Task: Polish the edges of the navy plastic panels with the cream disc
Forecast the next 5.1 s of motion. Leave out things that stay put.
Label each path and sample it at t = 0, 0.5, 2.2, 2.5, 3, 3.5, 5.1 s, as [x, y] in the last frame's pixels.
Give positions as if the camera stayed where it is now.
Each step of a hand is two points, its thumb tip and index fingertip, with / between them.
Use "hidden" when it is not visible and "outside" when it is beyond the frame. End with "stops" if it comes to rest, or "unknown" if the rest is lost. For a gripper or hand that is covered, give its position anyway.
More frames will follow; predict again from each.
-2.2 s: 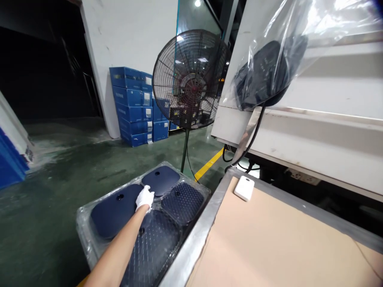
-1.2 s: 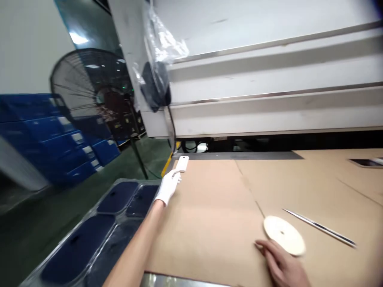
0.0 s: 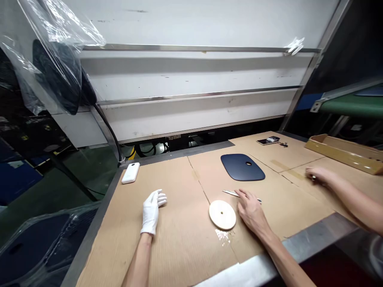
navy plastic panel: [242, 167] [242, 167] [155, 199] [159, 199] [162, 193] [175, 192] [177, 197]
cream polishing disc: [222, 214] [222, 214] [222, 214] [218, 216] [200, 193] hidden [222, 190]
slim metal knife: [242, 196] [259, 211] [261, 216] stops
right hand: [237, 204]/[231, 196] [250, 198]/[244, 192] [171, 203]/[162, 202] [207, 219]/[203, 201] [193, 191]/[195, 189] [196, 191]/[196, 193] [220, 172]/[222, 181]

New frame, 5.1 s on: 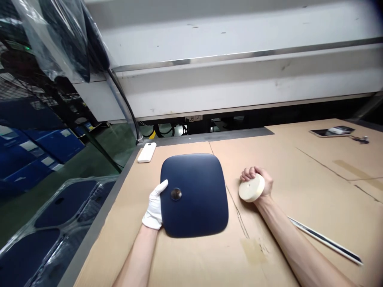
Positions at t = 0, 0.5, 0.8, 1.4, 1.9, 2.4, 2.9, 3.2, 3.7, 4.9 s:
navy plastic panel: [194, 195] [196, 194] [197, 199] [200, 209] [198, 207] [205, 207] [198, 209] stops
cream polishing disc: [251, 188] [245, 190] [238, 189] [218, 193] [203, 195] [220, 200] [201, 213] [214, 205] [201, 199] [216, 213]
right hand: [255, 166]/[256, 179] [244, 164]/[241, 177] [246, 165]/[238, 174] [204, 187]/[204, 190] [199, 181]/[203, 186] [206, 181]/[209, 186] [196, 182]/[198, 187] [201, 180]/[203, 184] [200, 182]/[202, 186] [202, 188]/[205, 194]

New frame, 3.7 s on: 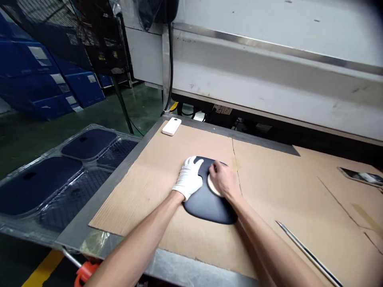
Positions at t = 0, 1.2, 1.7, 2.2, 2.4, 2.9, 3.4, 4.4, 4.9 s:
navy plastic panel: [209, 191] [212, 191] [211, 189] [210, 189] [210, 190] [211, 186] [214, 188] [240, 216] [278, 266]
cream polishing disc: [215, 184] [228, 201] [212, 207] [222, 196] [220, 211] [222, 196] [223, 175] [243, 163] [243, 163]
right hand: [219, 170]/[219, 174] [221, 176]/[221, 182] [216, 183]/[217, 189] [219, 179]/[219, 184] [220, 184]/[221, 190] [217, 181]/[218, 187] [222, 161]/[221, 164] [255, 281]/[250, 234] outside

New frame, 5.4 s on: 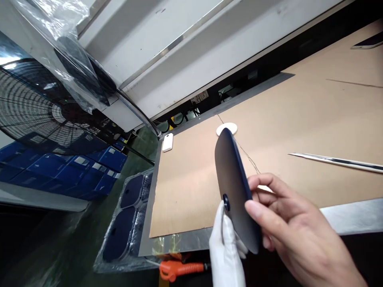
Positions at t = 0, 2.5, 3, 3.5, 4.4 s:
navy plastic panel: [236, 188] [242, 280] [245, 284] [211, 177] [217, 169]
right hand: [243, 200]/[243, 187] [274, 270]/[246, 237] unknown

